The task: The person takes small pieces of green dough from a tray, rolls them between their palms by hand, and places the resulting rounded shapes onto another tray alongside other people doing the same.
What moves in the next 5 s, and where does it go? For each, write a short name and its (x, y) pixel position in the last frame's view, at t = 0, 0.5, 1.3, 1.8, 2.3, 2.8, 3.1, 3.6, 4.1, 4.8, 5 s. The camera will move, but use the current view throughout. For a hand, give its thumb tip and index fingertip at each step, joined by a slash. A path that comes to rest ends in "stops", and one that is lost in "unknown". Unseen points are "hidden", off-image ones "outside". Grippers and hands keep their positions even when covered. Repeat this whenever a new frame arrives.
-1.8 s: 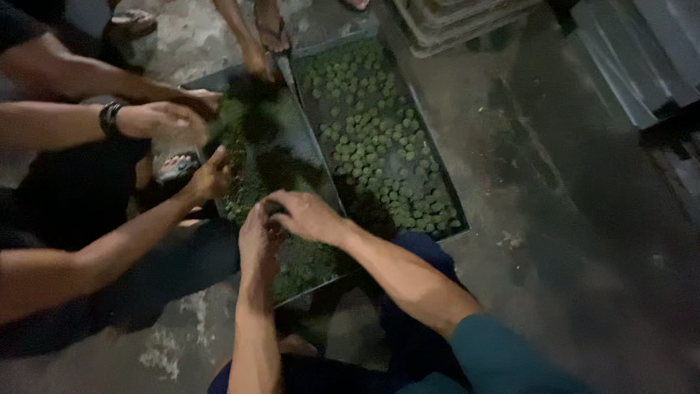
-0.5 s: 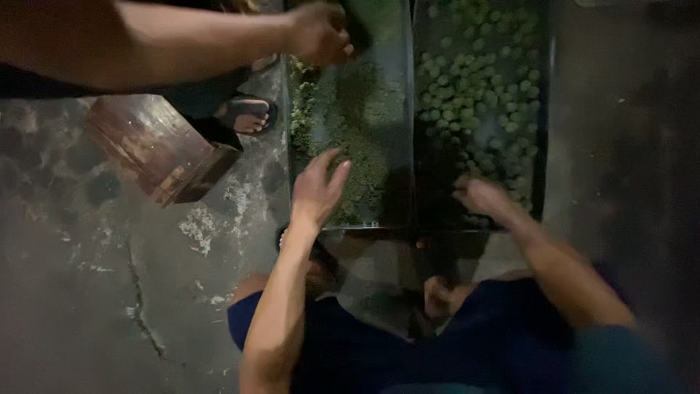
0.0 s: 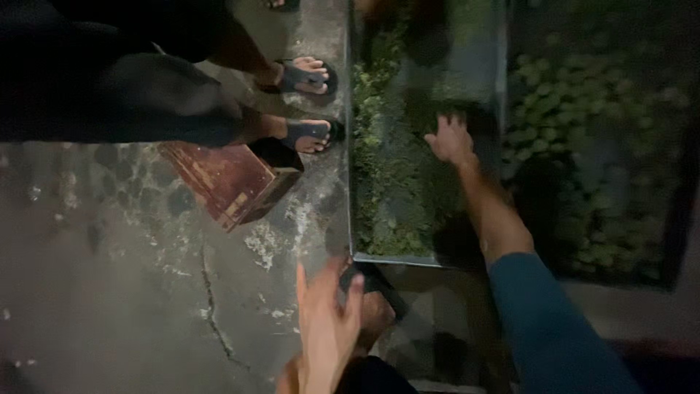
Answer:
green dough piece: hidden hidden hidden hidden hidden hidden (450, 205) (445, 190) (436, 168) (441, 150) (437, 157)
left hand: (356, 277)/(343, 254) (363, 274)/(348, 245) (382, 265)/(366, 239) (388, 266)/(371, 240) (391, 261)/(373, 234) (395, 252)/(376, 226) (389, 235)/(373, 224) (395, 162)/(421, 172) (410, 162)/(410, 180) (403, 189)/(401, 191) (409, 173)/(398, 185)
right hand: (426, 131)/(439, 114) (401, 145)/(408, 124) (403, 248)/(390, 234) (456, 222)/(452, 200) (465, 234)/(470, 230) (450, 242)/(443, 229) (446, 227)/(445, 212) (415, 208)/(393, 175) (436, 178)/(450, 167) (429, 167)/(457, 164) (431, 171)/(454, 164)

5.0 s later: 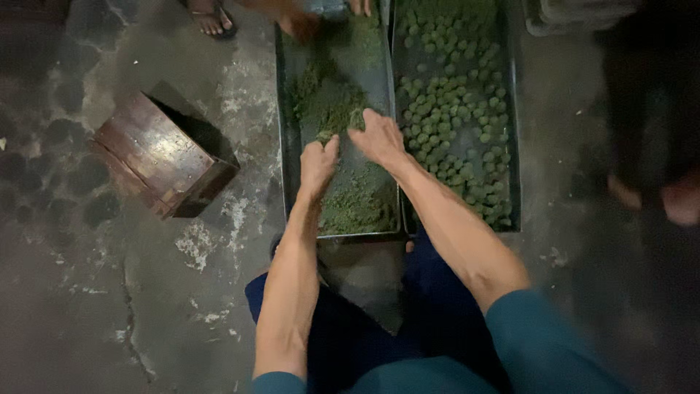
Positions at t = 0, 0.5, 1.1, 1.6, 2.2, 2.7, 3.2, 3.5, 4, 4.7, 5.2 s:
green dough piece: (357, 120) hidden hidden hidden hidden (338, 142) (333, 133) (341, 129) (356, 122) hidden hidden
green dough piece: (324, 138) hidden hidden hidden hidden (321, 155) (309, 152) (304, 152) (309, 141) hidden hidden
left hand: (337, 136)/(328, 152) (328, 134)/(337, 152) (332, 131)/(334, 151) (331, 137)/(330, 151) (321, 134)/(323, 147) (318, 134)/(328, 134) (301, 134)/(313, 139) (292, 121)/(304, 142) (300, 122)/(314, 125) (304, 125)/(306, 122) (309, 118)/(321, 134)
right hand: (353, 131)/(369, 127) (345, 120)/(362, 134) (354, 107)/(362, 130) (347, 133)/(350, 132) (341, 132)/(338, 124) (338, 123)/(339, 129) (328, 138)/(331, 131) (330, 136)/(340, 136) (359, 102)/(352, 110) (338, 110)/(338, 129) (352, 115)/(355, 126)

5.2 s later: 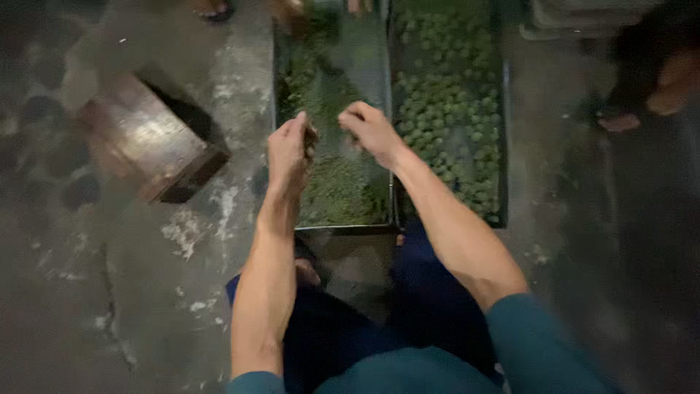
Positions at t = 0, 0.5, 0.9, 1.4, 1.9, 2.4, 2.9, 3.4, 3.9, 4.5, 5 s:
green dough piece: hidden hidden hidden (371, 128) (362, 125) (353, 131) hidden hidden hidden hidden hidden
left hand: (302, 118)/(314, 134) (322, 138)/(331, 137) (315, 125)/(323, 152) (290, 113)/(309, 128) (305, 120)/(318, 123) (301, 119)/(318, 121) (298, 114)/(311, 136) (293, 119)/(306, 142) (352, 132)/(361, 156) (335, 146)/(328, 136) (307, 154)/(297, 139)
right hand: (344, 116)/(348, 127) (346, 137)/(352, 134) (352, 114)/(371, 137) (372, 96)/(367, 116) (366, 107)/(360, 114) (357, 110)/(352, 118) (360, 101)/(365, 124) (378, 96)/(380, 127) (394, 153)/(404, 169) (411, 200)/(412, 195) (348, 225)/(367, 215)

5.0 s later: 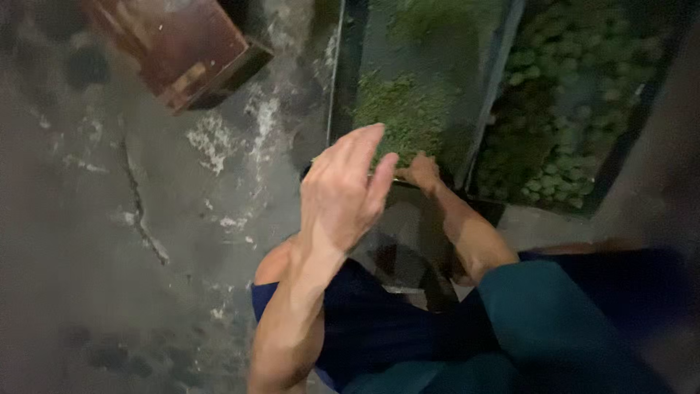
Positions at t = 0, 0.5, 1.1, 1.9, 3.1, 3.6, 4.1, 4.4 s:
green dough piece: hidden hidden (422, 143) (489, 132) (475, 119) (478, 137) (479, 126) (480, 120)
green dough piece: hidden hidden hidden (405, 117) (419, 118) (422, 118) hidden hidden
left hand: (392, 158)/(378, 126) (376, 153)/(363, 124) (386, 130)/(362, 119) (425, 108)/(419, 115) (429, 127)/(421, 128) (428, 119)/(421, 125) (432, 117)/(429, 122) (433, 113)/(424, 128)
right hand: (396, 168)/(421, 155) (388, 155)/(396, 154) (406, 136)/(415, 114) (458, 138)/(468, 121) (464, 127)/(473, 120) (462, 134)/(475, 124) (474, 109)/(483, 130) (465, 130)/(475, 124)

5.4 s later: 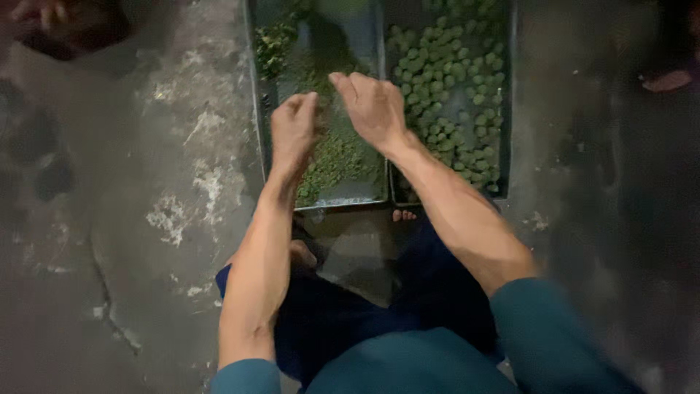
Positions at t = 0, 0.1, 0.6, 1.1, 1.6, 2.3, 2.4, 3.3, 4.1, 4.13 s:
green dough piece: hidden hidden hidden (352, 97) (348, 82) (352, 86) (354, 98) (336, 103) hidden hidden
left hand: (312, 96)/(320, 109) (305, 90)/(315, 108) (292, 83)/(301, 109) (272, 81)/(288, 104) (266, 82)/(287, 88) (266, 87)/(289, 101) (266, 90)/(291, 112) (275, 86)/(293, 103) (410, 95)/(405, 99) (407, 93)/(403, 96)
right hand: (339, 83)/(354, 101) (337, 82)/(346, 93) (357, 66)/(366, 106) (352, 62)/(346, 96) (354, 61)/(342, 67) (360, 50)/(343, 79) (355, 55)/(350, 90) (330, 78)/(329, 92) (454, 101)/(468, 97) (457, 101)/(468, 98)

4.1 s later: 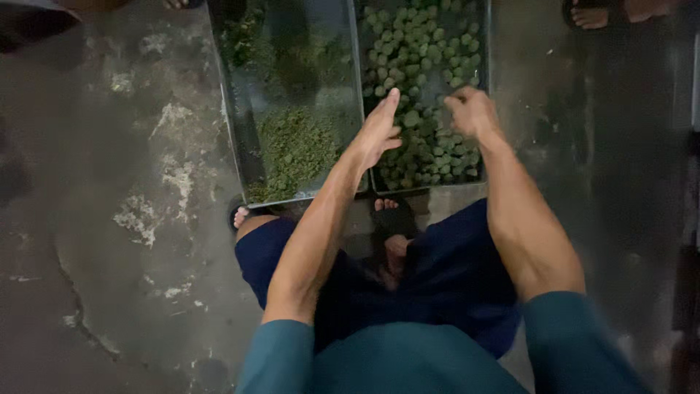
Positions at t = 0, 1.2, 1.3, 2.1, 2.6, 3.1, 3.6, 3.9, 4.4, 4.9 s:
green dough piece: hidden hidden hidden (334, 142) (331, 130) (326, 114) (319, 117) (326, 113) stops
left hand: (395, 93)/(390, 94) (239, 133)/(220, 112) (239, 135)/(221, 116) (283, 130)/(276, 144) (285, 98)/(307, 122) (292, 104)/(298, 123) (311, 122)/(302, 122) (312, 122)/(303, 125) (307, 111)/(309, 121) (307, 111)/(313, 129)
right hand: (445, 99)/(455, 96) (292, 199)/(278, 194) (322, 200)/(309, 199) (331, 150)/(330, 143) (310, 127)/(303, 116) (316, 120)/(331, 118) (326, 127)/(335, 117) (328, 126)/(340, 114) (325, 121)/(347, 122) (326, 99)/(345, 118)

